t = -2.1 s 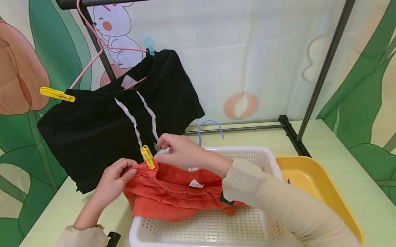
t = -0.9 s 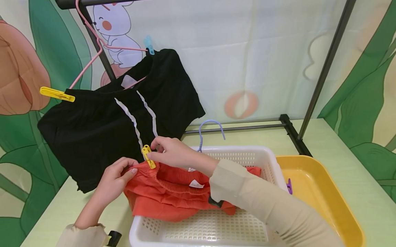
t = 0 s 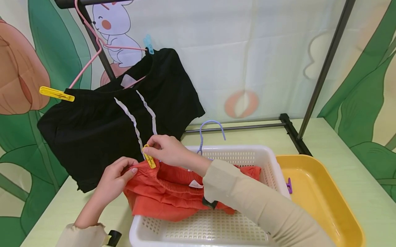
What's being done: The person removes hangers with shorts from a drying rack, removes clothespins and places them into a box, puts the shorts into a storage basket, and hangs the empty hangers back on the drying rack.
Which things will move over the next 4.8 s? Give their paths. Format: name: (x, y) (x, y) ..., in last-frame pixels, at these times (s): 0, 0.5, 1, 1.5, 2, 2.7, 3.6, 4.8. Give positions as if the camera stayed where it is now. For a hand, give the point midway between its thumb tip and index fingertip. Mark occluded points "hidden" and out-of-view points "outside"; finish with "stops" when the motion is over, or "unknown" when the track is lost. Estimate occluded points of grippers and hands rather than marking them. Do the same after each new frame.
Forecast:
yellow clothespin: (150, 158) (150, 158) (149, 155) (152, 148) (159, 148) (173, 154) (208, 162) (241, 164)
right hand: (148, 148) (148, 148) (148, 144) (152, 138) (158, 139) (169, 145) (198, 151) (227, 153)

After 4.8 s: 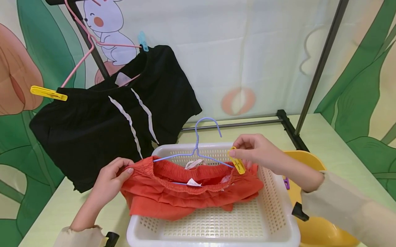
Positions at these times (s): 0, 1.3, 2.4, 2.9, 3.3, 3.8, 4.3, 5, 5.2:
yellow clothespin: (238, 162) (268, 151) (288, 161) (291, 166) (293, 169) (296, 176) (298, 179) stops
right hand: (224, 151) (253, 141) (269, 150) (272, 155) (272, 158) (274, 165) stops

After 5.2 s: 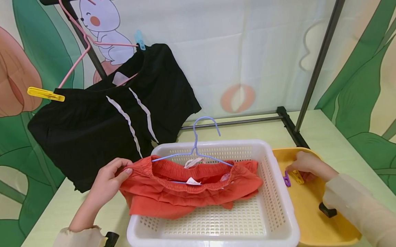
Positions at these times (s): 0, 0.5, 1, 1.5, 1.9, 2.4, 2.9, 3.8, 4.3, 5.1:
red shorts: (189, 189) (188, 189) (188, 189) (188, 189) (188, 189) (188, 188) (189, 187) (190, 188) (191, 186) (196, 177)
blue wire hanger: (196, 152) (195, 151) (195, 151) (195, 151) (194, 151) (193, 150) (194, 148) (194, 148) (194, 143) (208, 125)
right hand: (276, 165) (276, 161) (273, 153) (265, 147) (254, 147) (243, 151) (233, 153) (227, 159) (231, 154) (247, 140)

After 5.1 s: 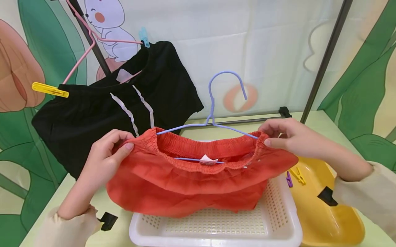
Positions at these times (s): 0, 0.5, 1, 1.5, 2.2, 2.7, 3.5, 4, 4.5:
red shorts: (198, 175) (210, 170) (226, 164) (246, 165) (261, 171) (254, 177) (245, 179) (241, 179) (238, 179)
blue wire hanger: (211, 123) (226, 112) (250, 100) (268, 96) (275, 103) (260, 114) (240, 123) (231, 129) (227, 133)
left hand: (137, 140) (145, 131) (158, 122) (174, 122) (189, 131) (193, 137) (199, 136) (203, 136) (203, 139)
right hand: (249, 139) (265, 130) (286, 120) (307, 117) (316, 119) (300, 127) (281, 134) (272, 138) (267, 140)

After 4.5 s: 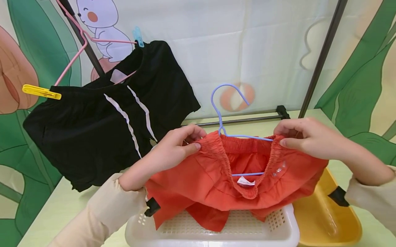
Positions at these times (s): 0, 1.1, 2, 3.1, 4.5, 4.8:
red shorts: (235, 180) (227, 173) (224, 169) (219, 181) (222, 185) (221, 186)
blue wire hanger: (223, 133) (192, 121) (173, 115) (180, 126) (199, 138) (201, 140)
left hand: (199, 140) (172, 129) (158, 127) (164, 136) (178, 145) (180, 145)
right hand: (264, 140) (283, 128) (288, 129) (268, 159) (274, 153) (269, 150)

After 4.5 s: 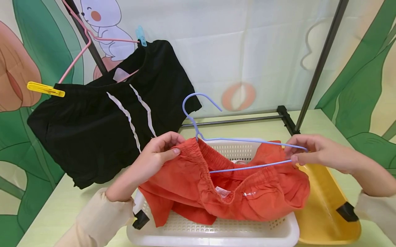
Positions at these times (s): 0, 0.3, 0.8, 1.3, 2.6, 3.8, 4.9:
red shorts: (223, 184) (222, 185) (218, 186) (217, 188) (211, 187) (208, 187) (206, 187)
blue wire hanger: (200, 137) (203, 139) (207, 139) (210, 139) (237, 116) (260, 98) (311, 68)
left hand: (180, 144) (182, 144) (185, 145) (187, 145) (170, 143) (168, 144) (164, 143)
right hand: (274, 153) (269, 149) (256, 144) (246, 140) (273, 114) (298, 96) (332, 84)

